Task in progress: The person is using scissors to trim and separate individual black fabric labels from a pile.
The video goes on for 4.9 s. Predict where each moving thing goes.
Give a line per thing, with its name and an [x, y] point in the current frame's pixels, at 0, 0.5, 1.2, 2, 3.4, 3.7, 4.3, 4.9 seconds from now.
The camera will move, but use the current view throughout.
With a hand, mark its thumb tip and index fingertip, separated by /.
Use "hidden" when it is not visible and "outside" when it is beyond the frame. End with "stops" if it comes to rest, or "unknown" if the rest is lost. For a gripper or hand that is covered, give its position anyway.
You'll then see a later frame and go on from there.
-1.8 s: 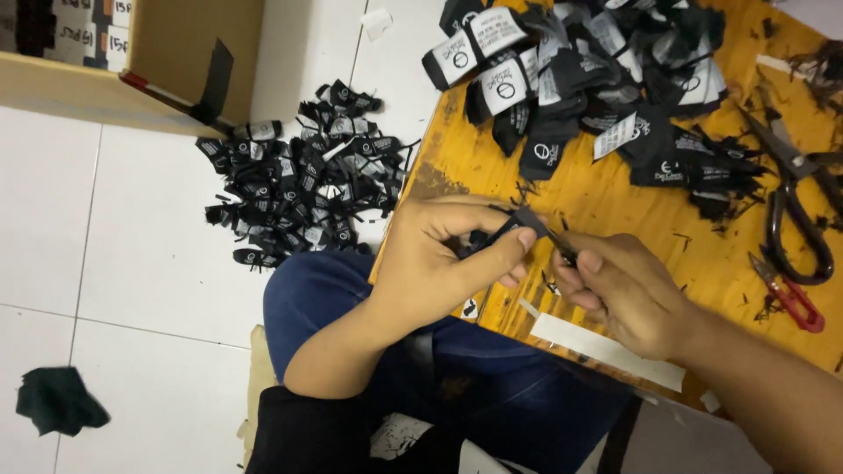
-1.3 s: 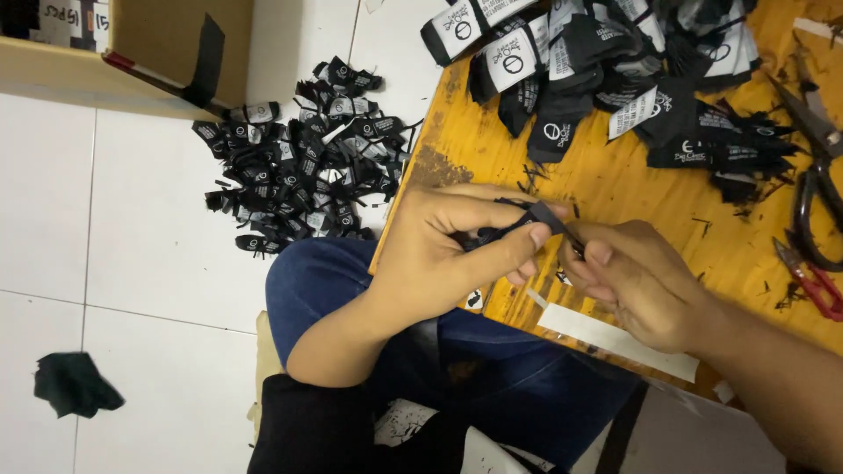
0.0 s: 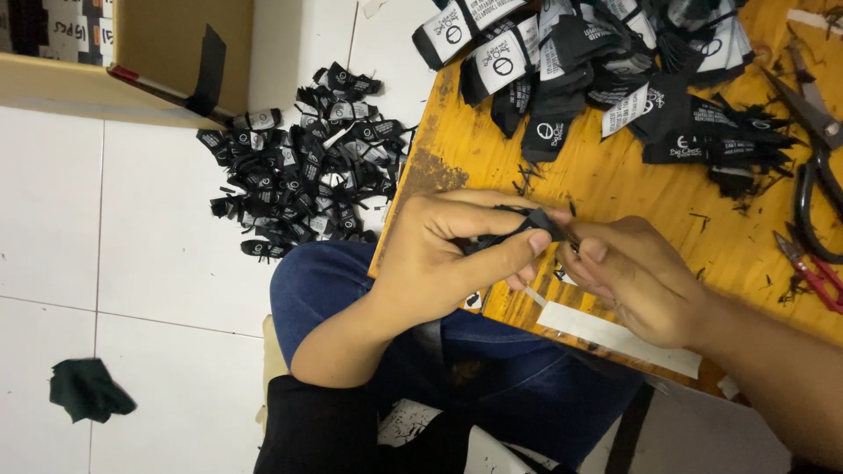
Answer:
left hand: [545, 241]/[544, 269] [545, 237]/[550, 258] [548, 240]/[548, 264] [552, 247]/[558, 259] [552, 245]/[559, 261] [550, 246]/[565, 243] [543, 235]/[553, 245] [541, 237]/[559, 234]
right hand: [589, 246]/[585, 295] [590, 239]/[595, 295] [589, 243]/[593, 295] [589, 241]/[605, 298] [591, 241]/[595, 295] stops

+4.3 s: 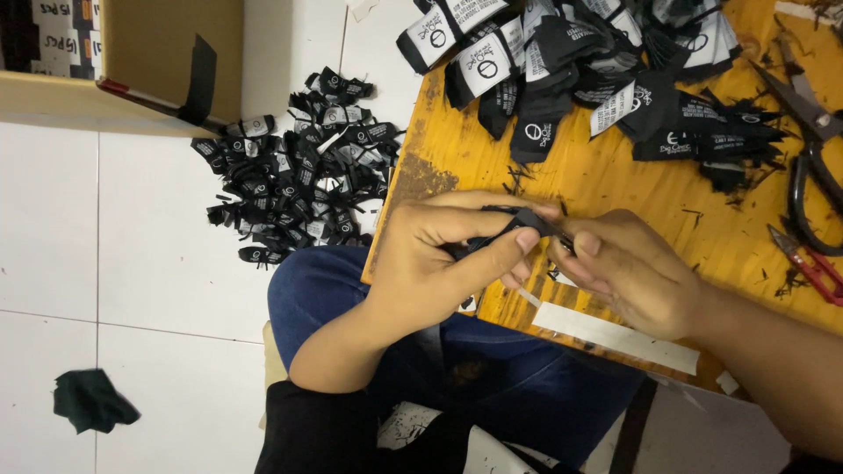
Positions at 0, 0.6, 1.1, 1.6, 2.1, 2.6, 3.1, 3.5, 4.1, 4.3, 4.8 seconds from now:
black thread snips: [565, 241] [561, 240] [647, 243] [660, 231] [622, 223] [556, 226] stops
small bunch of black fabric labels: [507, 228] [506, 228] [521, 222] [525, 230] [500, 214] [501, 219] stops
left hand: [530, 239]/[541, 249] [528, 241]/[546, 238] [530, 241]/[559, 233] [549, 248]/[563, 251] [527, 228]/[539, 225] [530, 230]/[536, 239] stops
right hand: [583, 240]/[589, 297] [578, 237]/[589, 293] [575, 282]/[586, 229] [582, 226]/[580, 219] [658, 234]/[570, 231] [568, 228]/[565, 266] [567, 222]/[587, 270] [569, 221]/[585, 271] [568, 222]/[588, 272] stops

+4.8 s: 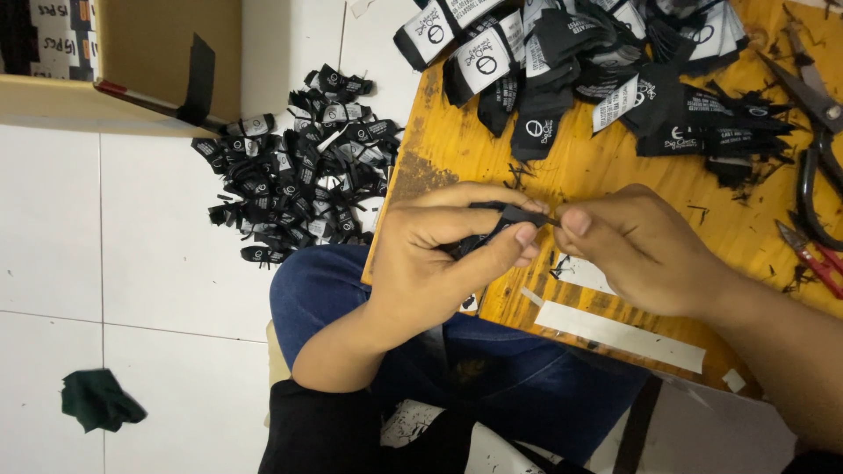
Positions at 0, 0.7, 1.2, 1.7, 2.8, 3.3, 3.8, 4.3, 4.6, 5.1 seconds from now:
black thread snips: [555, 222] [555, 221] [560, 216] [617, 260] [634, 223] [641, 216] [615, 213] [566, 214] stops
small bunch of black fabric labels: [499, 221] [500, 222] [502, 219] [513, 222] [528, 224] [529, 227] [519, 224] [510, 216] stops
left hand: [530, 232]/[539, 238] [533, 237]/[541, 238] [535, 235]/[545, 236] [525, 225]/[555, 177] [540, 234]/[525, 226] [545, 241]/[548, 224] [534, 232]/[545, 220] [526, 221]/[539, 214] [527, 224]/[540, 221] [528, 224]/[542, 225]
right hand: [568, 219]/[595, 271] [572, 219]/[592, 271] [577, 219]/[581, 267] [540, 266]/[544, 256] [557, 218]/[569, 213] [579, 212]/[578, 209] [646, 225]/[566, 231] [582, 211]/[580, 258] [572, 212]/[616, 254] [573, 209]/[611, 253]

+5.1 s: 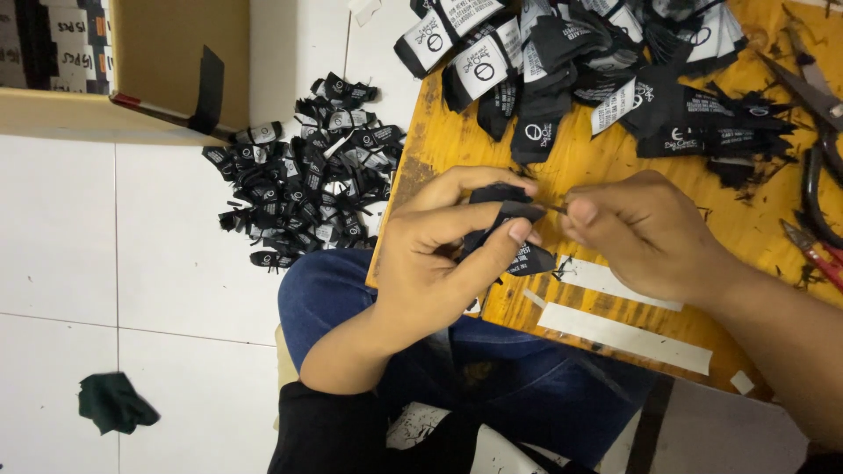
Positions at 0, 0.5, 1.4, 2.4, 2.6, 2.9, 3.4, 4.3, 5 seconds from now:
black thread snips: [561, 211] [621, 224] [623, 217] [626, 213] [637, 199] [644, 184] [684, 159] [632, 202] [772, 101]
small bunch of black fabric labels: [507, 221] [522, 226] [523, 226] [524, 242] [520, 244] [517, 243] [518, 254] [516, 246] [503, 242]
left hand: [525, 225]/[538, 226] [536, 237]/[555, 200] [534, 233]/[521, 210] [545, 242]/[557, 234] [540, 236]/[552, 225] [534, 230]/[546, 219] [542, 241]/[551, 238] [539, 243]/[538, 231] [526, 226]/[517, 229]
right hand: [571, 210]/[611, 253] [555, 241]/[557, 231] [552, 219]/[568, 217] [557, 232]/[561, 227] [568, 217]/[567, 211] [586, 197]/[580, 200] [624, 165]/[608, 166] [564, 215]/[558, 208] [716, 100]/[693, 122]

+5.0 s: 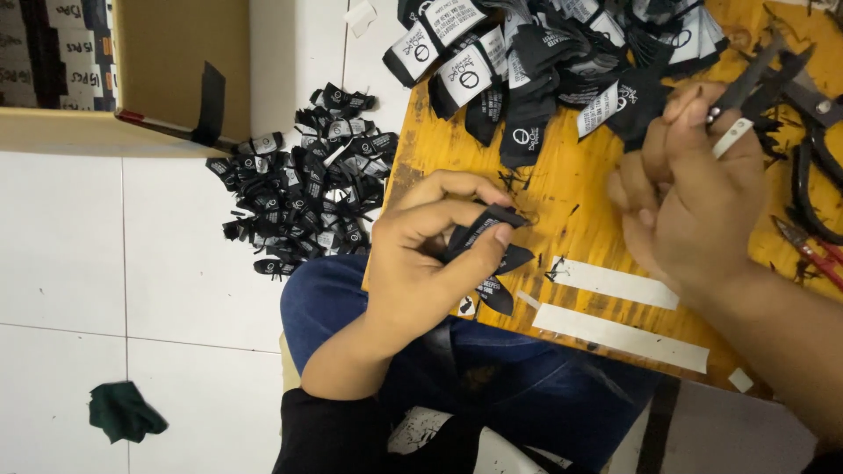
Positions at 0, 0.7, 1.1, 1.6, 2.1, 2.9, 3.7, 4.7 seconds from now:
black thread snips: [744, 100] [534, 216] stops
left hand: [510, 228]/[501, 231] [491, 219]/[493, 220] [499, 224]/[505, 217] [499, 224]/[504, 217] [497, 224]/[503, 217] [505, 226]/[510, 215] stops
right hand: [691, 101]/[670, 122] [552, 215]/[574, 253] [545, 211]/[573, 253] [544, 211]/[564, 254] [541, 211]/[568, 255] [542, 211]/[572, 256] [543, 209]/[568, 258] [543, 209]/[564, 257]

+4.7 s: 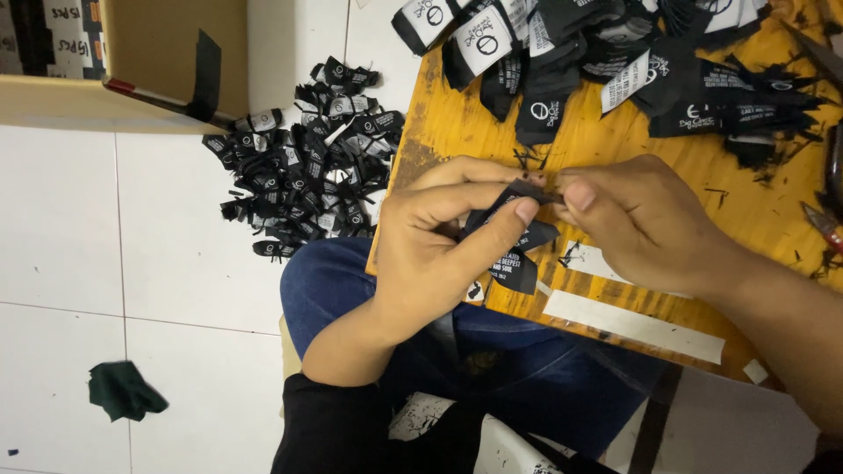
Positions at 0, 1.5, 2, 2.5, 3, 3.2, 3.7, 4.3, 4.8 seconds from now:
right hand: [568, 188]/[585, 240] [565, 191]/[588, 241] [569, 188]/[595, 242] [567, 195]/[593, 242] [567, 190]/[595, 241] [565, 193]/[593, 240] [566, 192]/[594, 242] [568, 190]/[593, 243] [574, 178]/[622, 231]

